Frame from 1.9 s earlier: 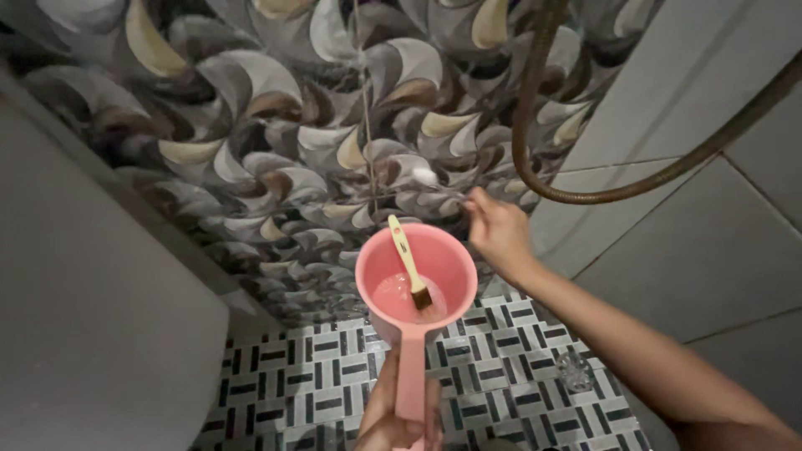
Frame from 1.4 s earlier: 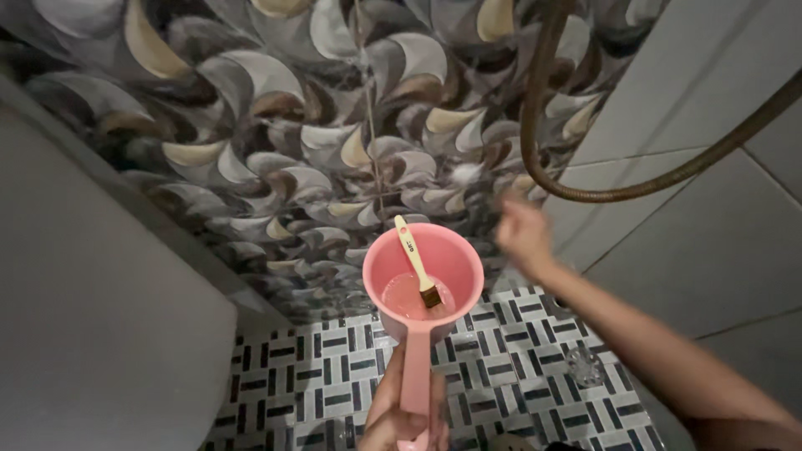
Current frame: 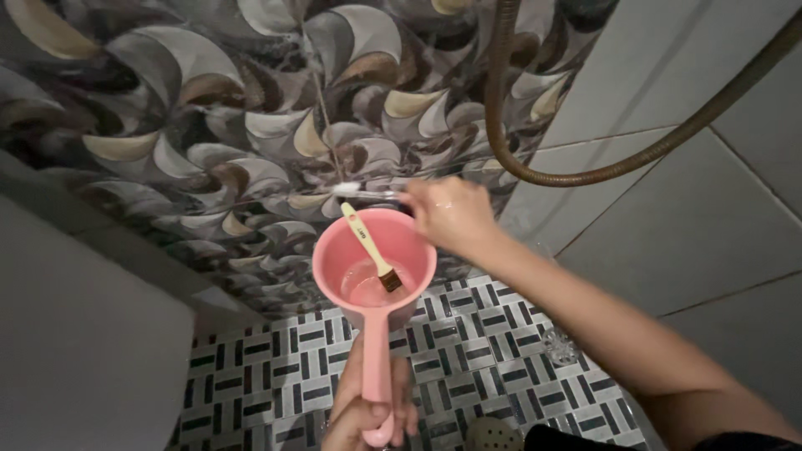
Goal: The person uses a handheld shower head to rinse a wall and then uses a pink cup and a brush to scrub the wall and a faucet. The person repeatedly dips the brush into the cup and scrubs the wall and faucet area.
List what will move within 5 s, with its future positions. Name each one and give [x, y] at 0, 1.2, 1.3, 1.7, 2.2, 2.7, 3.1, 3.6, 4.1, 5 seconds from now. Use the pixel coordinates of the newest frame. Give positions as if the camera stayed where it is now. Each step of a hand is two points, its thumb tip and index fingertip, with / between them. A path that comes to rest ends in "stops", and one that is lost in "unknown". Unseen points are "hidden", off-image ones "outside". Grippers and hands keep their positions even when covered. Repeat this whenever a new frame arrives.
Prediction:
pink plastic dipper cup: [375, 273] [356, 285] [366, 284] [423, 275] [423, 276] [426, 275] [430, 275] [428, 276] [426, 273] [419, 272]
clear toothbrush with white bristles: [382, 194] [343, 204] [385, 196] [533, 149] [548, 135] [564, 106] [591, 81] [565, 113] [507, 137] [483, 142]
cream-handled paintbrush: [371, 248] [348, 266] [358, 263] [419, 249] [420, 251] [423, 249] [428, 248] [425, 249] [424, 247] [414, 245]
left hand: [378, 412]/[390, 314] [368, 417]/[380, 327] [375, 421]/[385, 323] [410, 422]/[421, 325] [416, 419]/[425, 322] [418, 420]/[424, 326] [421, 422]/[426, 326] [419, 424]/[429, 324] [416, 428]/[424, 325] [409, 435]/[417, 328]
right hand: [402, 197]/[411, 200] [371, 204]/[379, 207] [411, 198]/[422, 200] [557, 173]/[553, 166] [577, 160]/[574, 164] [582, 127]/[578, 142] [593, 118]/[591, 128] [577, 135]/[582, 155] [537, 138]/[542, 151] [498, 169]/[493, 167]

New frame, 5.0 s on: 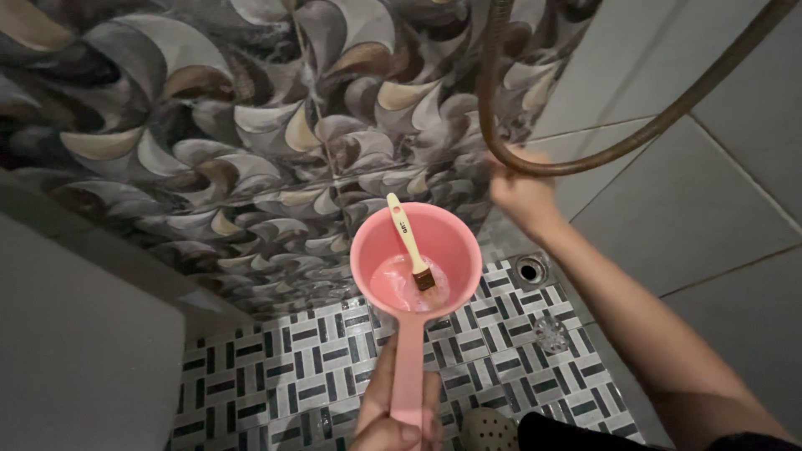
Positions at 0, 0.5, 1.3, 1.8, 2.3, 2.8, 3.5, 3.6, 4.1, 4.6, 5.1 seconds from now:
pink plastic dipper cup: [415, 271] [410, 271] [393, 274] [385, 273] [378, 269] [384, 267] [375, 248] [366, 236] [359, 259] [345, 259] [367, 227]
clear toothbrush with white bristles: [479, 140] [455, 141] [407, 157] [399, 141] [366, 152] [404, 104] [407, 83] [420, 55] [400, 121] [428, 48] [489, 39]
cream-handled paintbrush: [410, 243] [404, 244] [385, 245] [376, 246] [368, 242] [375, 238] [359, 220] [353, 208] [340, 229] [323, 227] [347, 195]
left hand: [405, 434]/[411, 327] [399, 433]/[406, 325] [388, 437]/[397, 322] [386, 430]/[391, 316] [381, 432]/[385, 319] [383, 431]/[398, 319] [365, 429]/[389, 329] [358, 418]/[384, 326] [328, 358]/[347, 365] [316, 370]/[334, 380] [331, 345]/[344, 364]
right hand: [493, 167]/[487, 165] [469, 169]/[466, 173] [433, 164]/[438, 173] [435, 151]/[422, 133] [406, 176]/[366, 146] [443, 130]/[413, 100] [450, 105]/[413, 81] [455, 103]/[419, 82] [457, 118]/[396, 107] [488, 79]/[446, 62] [559, 47]/[532, 35]

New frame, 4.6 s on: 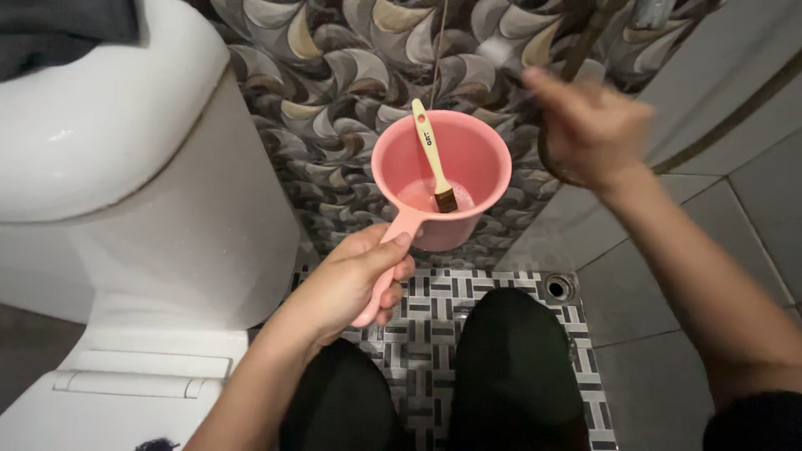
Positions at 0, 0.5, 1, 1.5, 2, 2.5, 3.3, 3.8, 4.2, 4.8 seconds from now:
pink plastic dipper cup: [440, 179] [461, 161] [478, 161] [488, 154] [521, 129] [541, 116] [533, 107] [543, 110] [546, 107] [549, 103]
clear toothbrush with white bristles: [523, 71] [566, 75] [558, 55] outside outside outside outside outside outside outside
cream-handled paintbrush: [434, 157] [456, 140] [474, 138] [485, 129] [521, 101] [543, 84] [530, 75] [540, 77] [544, 75] [548, 68]
left hand: [405, 236]/[410, 251] [421, 221]/[422, 238] [437, 215]/[434, 232] [443, 214]/[442, 231] [465, 193]/[460, 211] [477, 177]/[473, 194] [477, 175]/[470, 197] [477, 181]/[474, 199] [478, 177]/[474, 198] [484, 175]/[474, 197]
right hand: [556, 100]/[532, 82] [614, 92]/[596, 79] [601, 75]/[578, 59] [721, 9]/outside outside outside unknown

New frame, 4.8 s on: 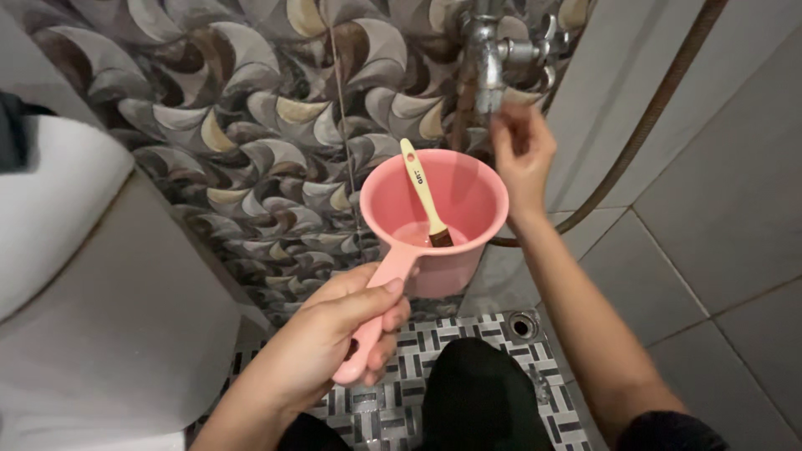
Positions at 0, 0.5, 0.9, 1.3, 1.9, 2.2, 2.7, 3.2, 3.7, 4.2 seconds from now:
pink plastic dipper cup: [432, 219] [377, 225] [358, 233] [351, 227] [350, 245] [361, 249] [362, 248] [359, 249] stops
clear toothbrush with white bristles: [501, 100] [425, 100] [368, 99] [374, 54] [451, 68] [465, 98] [458, 98] [455, 105] [464, 126] [442, 135]
cream-handled paintbrush: [425, 195] [371, 197] [351, 205] [343, 196] [341, 220] [351, 225] [353, 226] [350, 226] stops
left hand: [393, 284]/[390, 303] [334, 324]/[350, 333] [304, 337]/[345, 315] [293, 354]/[336, 304] [298, 361]/[334, 317] [309, 364]/[343, 319] [316, 359]/[348, 314] [317, 356]/[348, 317] [314, 355]/[347, 318] [315, 345]/[352, 323]
right hand: [500, 123]/[504, 113] [429, 183]/[423, 170] [389, 124]/[387, 128] [393, 79]/[387, 90] [444, 94]/[428, 112] [452, 119]/[440, 123] [447, 115]/[433, 129] [446, 123]/[433, 138] [460, 141]/[442, 155] [439, 160]/[423, 180]

